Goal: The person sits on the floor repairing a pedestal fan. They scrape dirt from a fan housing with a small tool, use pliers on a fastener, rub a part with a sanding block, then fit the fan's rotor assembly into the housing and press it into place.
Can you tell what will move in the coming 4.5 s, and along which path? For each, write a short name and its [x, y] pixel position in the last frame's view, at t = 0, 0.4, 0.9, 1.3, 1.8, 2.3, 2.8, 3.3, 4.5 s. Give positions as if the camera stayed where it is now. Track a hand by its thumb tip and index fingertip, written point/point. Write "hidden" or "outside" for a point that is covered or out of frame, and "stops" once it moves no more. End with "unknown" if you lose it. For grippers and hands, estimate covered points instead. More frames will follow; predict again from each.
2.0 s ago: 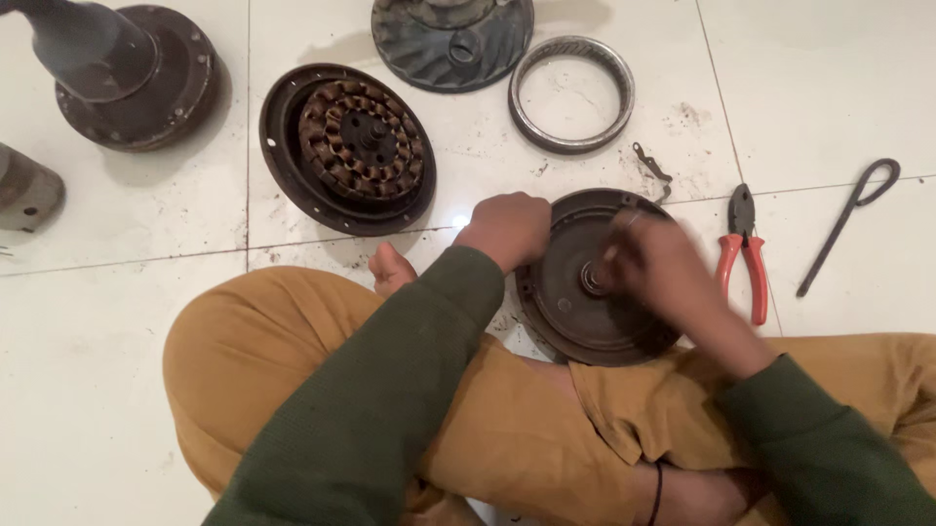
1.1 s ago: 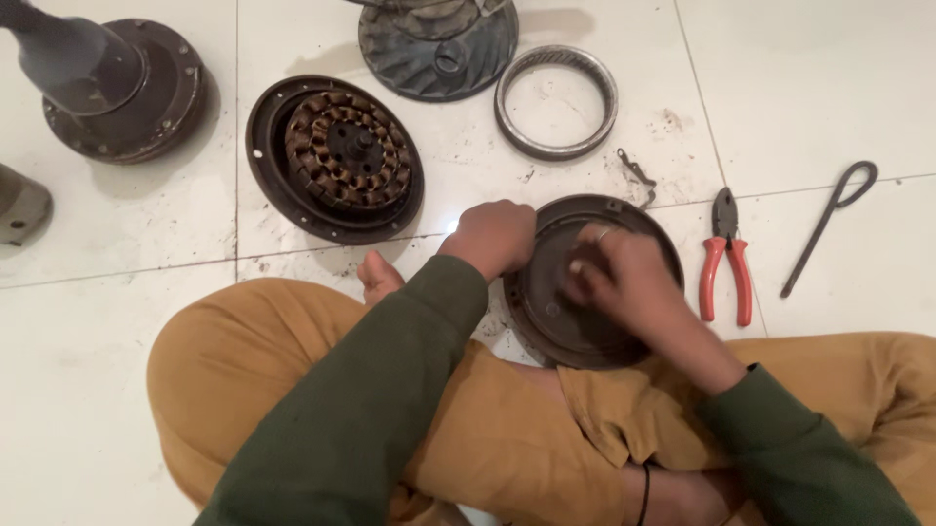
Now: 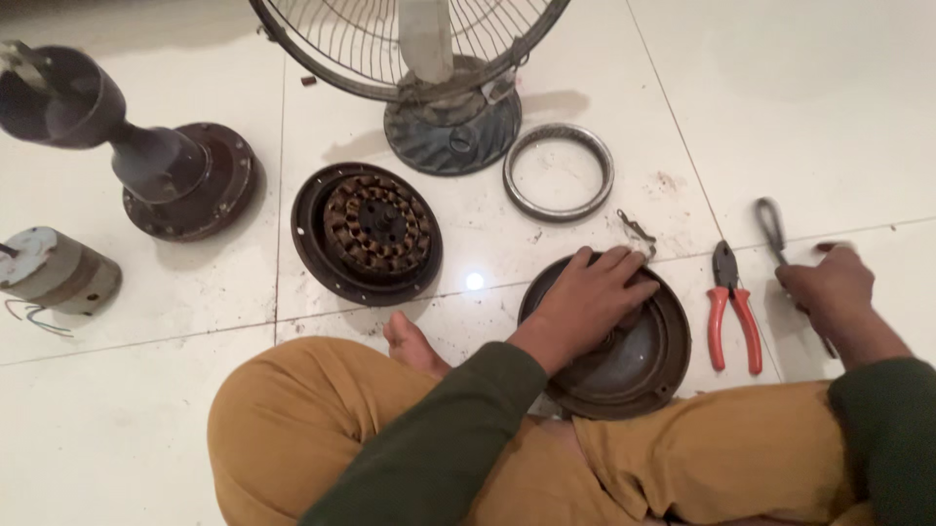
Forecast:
metal rod tool with loop handle: [791, 273] [815, 210] [755, 286] [698, 315] [690, 323] [697, 345] [686, 287] [668, 258] [649, 264]
left hand: [630, 309]/[657, 277] [612, 266]/[613, 255] [555, 292]/[537, 275] [560, 286]/[542, 268] [573, 269]/[555, 264] [583, 264]/[564, 259] [588, 261]/[568, 255] [595, 262]/[577, 251] [600, 260]/[584, 251]
right hand: [777, 272]/[815, 254] [827, 191]/[808, 201] [724, 296]/[708, 293] [672, 298]/[653, 307] [650, 310]/[638, 312] [631, 331]/[631, 330] [634, 301]/[622, 307] [646, 288]/[647, 303] [631, 286]/[632, 301]

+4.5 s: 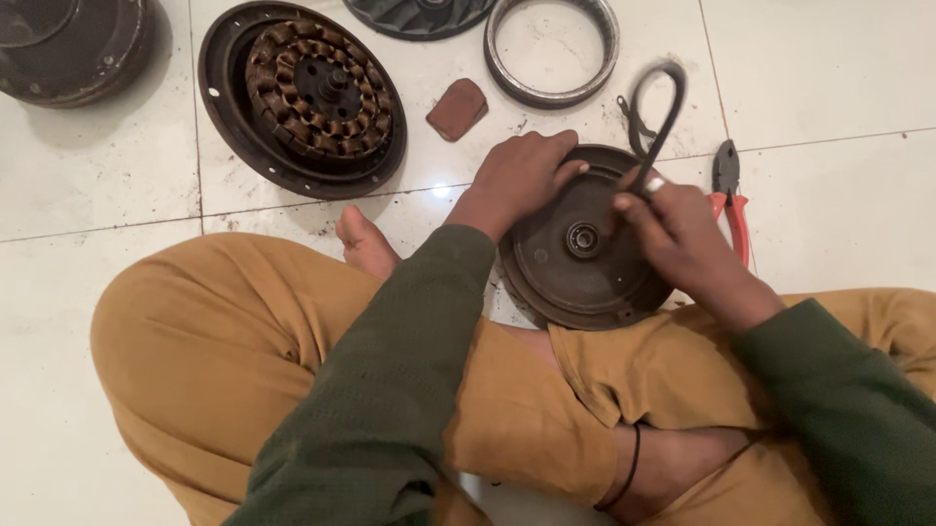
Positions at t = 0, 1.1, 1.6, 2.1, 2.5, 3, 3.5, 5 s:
dark round fan housing cover with bearing: [588, 238] [560, 238] stops
metal rod tool with loop handle: [643, 168] [678, 201] [678, 201] [678, 201] [678, 201] [678, 201] [678, 201] [669, 182]
left hand: [584, 165]/[566, 155] [525, 163]/[506, 175] [523, 163]/[506, 176] [518, 164]/[504, 172] [516, 162]/[500, 171] [514, 161]/[501, 168] [530, 155]/[514, 156] [521, 192]/[519, 117]
right hand: [619, 193]/[616, 210] [567, 244]/[563, 227] [568, 247]/[563, 223] [562, 242]/[577, 226] [562, 245]/[568, 221] [559, 243]/[565, 221] [690, 189]/[726, 166] [762, 88]/[691, 166]

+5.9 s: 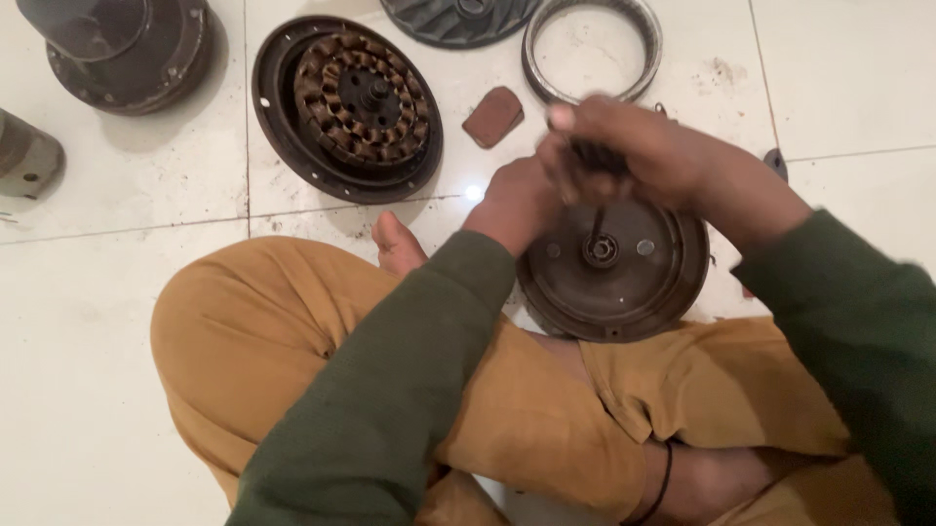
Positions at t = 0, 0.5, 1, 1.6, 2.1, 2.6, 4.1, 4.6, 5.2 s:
metal rod tool with loop handle: [603, 183] [699, 183] [654, 160] [742, 243] [760, 276] [733, 232] [698, 343] [664, 345] [658, 346]
left hand: [561, 187]/[558, 154] [555, 207]/[572, 145] [548, 211]/[564, 155] [548, 210]/[562, 158] [548, 203]/[563, 158] [553, 197]/[564, 162] [550, 209]/[555, 160] [539, 202]/[536, 168] [573, 182]/[573, 144]
right hand: [563, 101]/[572, 187] [771, 102]/[718, 137] [644, 85]/[654, 140] [883, 188]/[807, 245] [912, 244]/[824, 282] [828, 168]/[769, 215] [707, 355]/[690, 320] [661, 354]/[653, 321] [664, 362]/[649, 331]

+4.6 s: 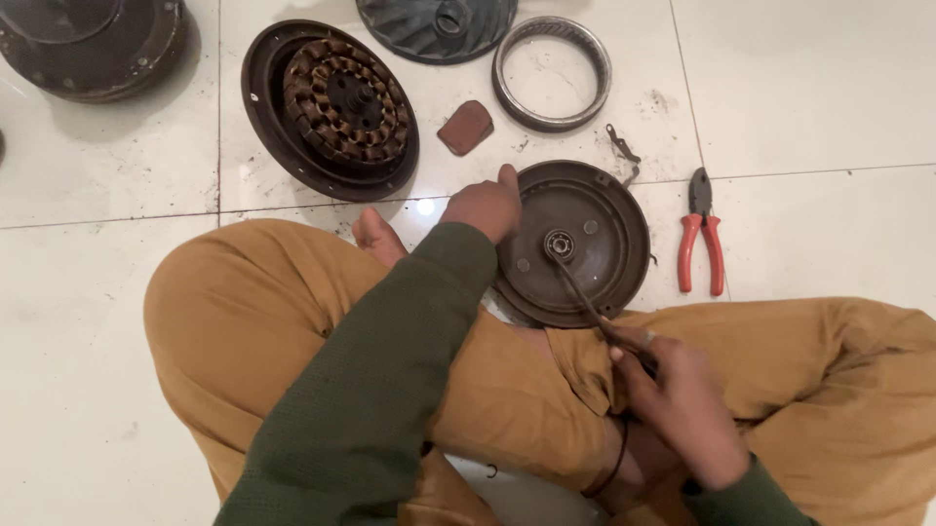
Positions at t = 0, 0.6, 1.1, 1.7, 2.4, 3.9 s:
dark round fan housing cover with bearing: [569, 244] [571, 246] [566, 246] [572, 241] [568, 229] [568, 212]
metal rod tool with loop handle: [614, 339] [608, 341] [603, 343] [605, 336] [605, 329] [850, 239]
left hand: [499, 211]/[496, 180] [531, 194]/[530, 159] [537, 197]/[511, 179] [522, 207]/[504, 205] [529, 153]/[496, 134] [532, 129]/[510, 142]
right hand: [612, 347]/[605, 318] [614, 356]/[600, 329] [610, 353]/[594, 328] [612, 346]/[596, 320] [612, 334]/[594, 311] [844, 276]/[802, 239]

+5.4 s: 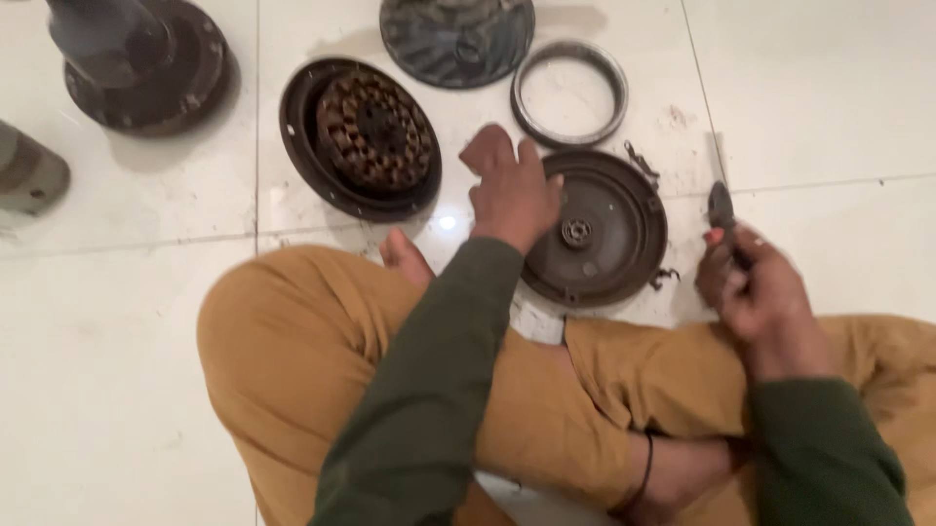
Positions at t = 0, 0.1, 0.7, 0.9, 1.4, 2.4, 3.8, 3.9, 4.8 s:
dark round fan housing cover with bearing: [588, 228] [588, 228] [589, 232] [592, 232] [597, 231] [603, 245] [589, 246] [585, 236] [568, 235]
metal rod tool with loop handle: [728, 234] [696, 320] [647, 322] [655, 320] [681, 288] [633, 342] [609, 316] [671, 338] [709, 220]
red-handled pliers: [722, 238] [722, 238] [722, 238] [722, 238] [722, 238] [722, 238] [722, 238] [722, 238] [698, 251]
left hand: [555, 183]/[527, 147] [552, 191]/[523, 164] [559, 164]/[533, 167] [576, 156]/[556, 178] [586, 153]/[572, 161] [599, 164]/[585, 175] [556, 172]/[548, 187] [537, 181]/[531, 189] [522, 175]/[509, 186]
right hand: [734, 230]/[716, 217] [684, 290]/[673, 257] [658, 332]/[641, 308] [670, 325]/[649, 303] [705, 312]/[661, 271] [652, 340]/[632, 317] [621, 323]/[620, 300] [646, 323]/[645, 302] [704, 229]/[722, 231]

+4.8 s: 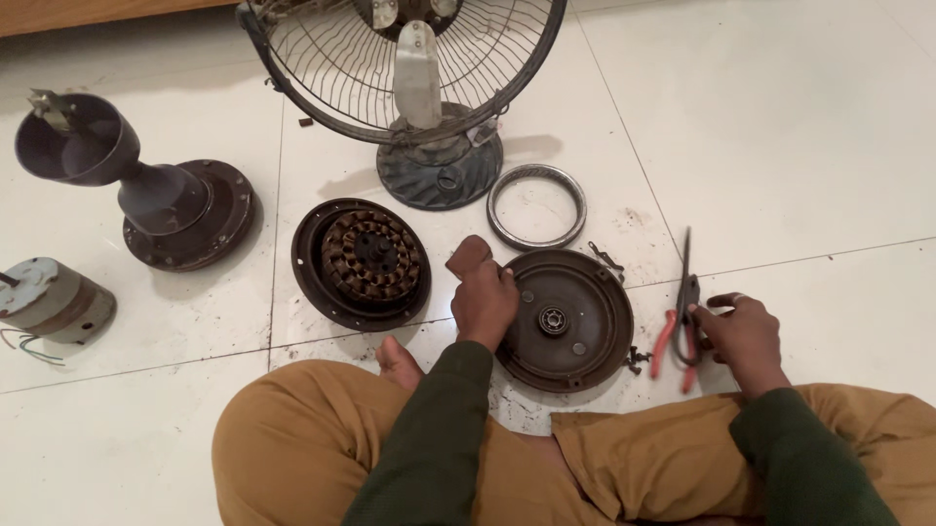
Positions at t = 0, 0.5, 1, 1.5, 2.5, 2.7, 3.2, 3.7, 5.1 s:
dark round fan housing cover with bearing: [562, 320] [560, 320] [552, 321] [547, 321] [544, 329] [544, 329] [537, 325] [572, 337] [550, 342]
metal rod tool with loop handle: [683, 300] [676, 296] [647, 280] stops
reddish-brown sandpaper piece: [468, 256] [468, 256] [468, 256] [468, 256] [521, 247] [560, 278] [576, 295] hidden hidden
left hand: [510, 269]/[501, 279] [512, 274]/[500, 283] [504, 274]/[492, 279] [493, 272]/[488, 283] [506, 244]/[503, 234] [542, 282]/[543, 255] [504, 269]/[481, 269] [524, 283]/[515, 287] [515, 273]/[515, 275]
right hand: [688, 305]/[708, 306] [666, 296]/[687, 301] [674, 307]/[701, 302] [629, 294]/[632, 286] [599, 281]/[600, 266] [562, 294]/[558, 284] [571, 311]/[574, 286] [557, 319]/[550, 292] [559, 321]/[534, 299]

